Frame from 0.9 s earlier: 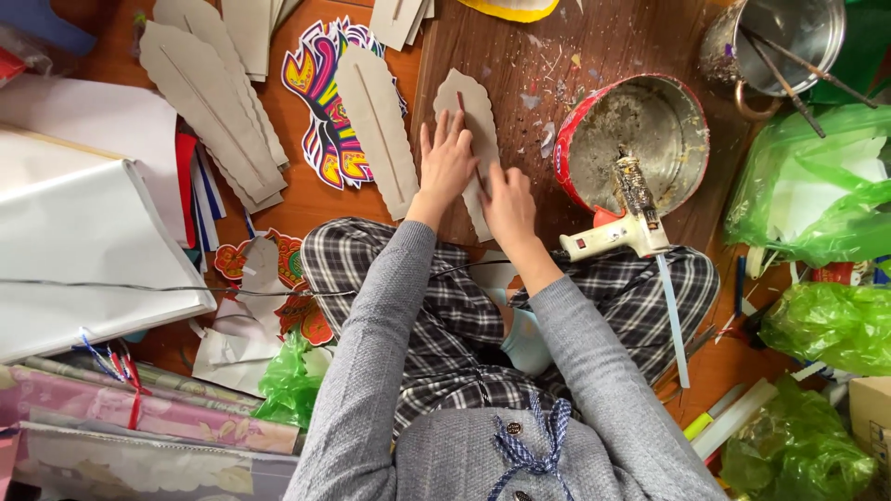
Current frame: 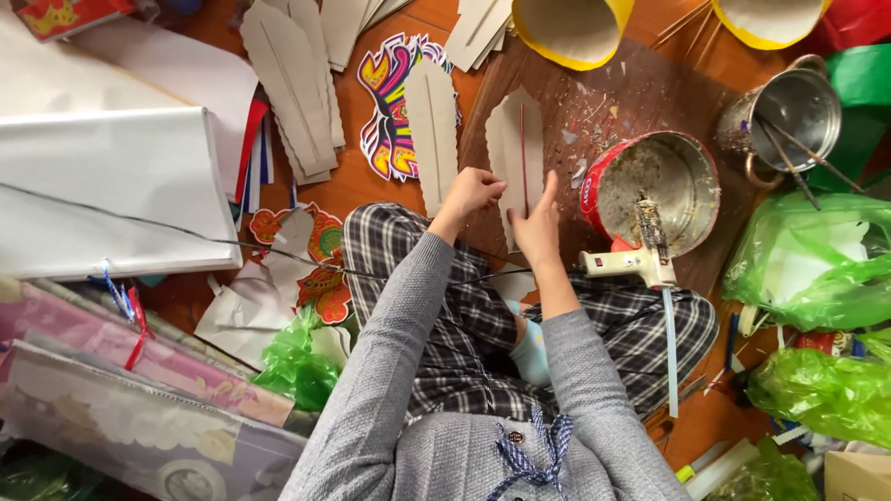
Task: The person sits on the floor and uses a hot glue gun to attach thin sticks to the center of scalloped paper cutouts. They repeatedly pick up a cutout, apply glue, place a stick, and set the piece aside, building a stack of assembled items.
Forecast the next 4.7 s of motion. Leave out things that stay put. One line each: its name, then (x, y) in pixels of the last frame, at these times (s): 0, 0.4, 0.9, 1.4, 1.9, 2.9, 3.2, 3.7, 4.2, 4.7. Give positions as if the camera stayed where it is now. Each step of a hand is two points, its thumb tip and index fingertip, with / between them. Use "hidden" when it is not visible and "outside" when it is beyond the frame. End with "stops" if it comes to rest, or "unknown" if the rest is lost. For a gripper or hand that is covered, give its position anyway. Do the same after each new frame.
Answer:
scalloped paper cutout with red stick: (517, 160) (499, 132) (415, 116) (433, 96) stops
plain scalloped paper cutout: hidden hidden (495, 160) (516, 182) (806, 266) (717, 430) stops
white hot glue gun: (642, 259) (642, 259) (642, 259) (642, 259) (642, 259) (642, 259) (642, 259) (642, 259) (655, 240) (652, 231)
left hand: (502, 186)/(500, 186) (471, 164)/(473, 164) (448, 150)/(432, 126) (467, 181)/(467, 176) (470, 204)/(474, 199) outside outside outside (509, 273)/(505, 249) (581, 166)/(579, 151)
right hand: (510, 213)/(553, 174) (487, 203)/(525, 166) (494, 208)/(532, 173) (527, 207)/(526, 204) (786, 326)/(817, 315) (609, 305)/(610, 301) (603, 257)/(597, 242) (602, 256)/(589, 240) (630, 226)/(602, 223) (651, 224)/(618, 209)

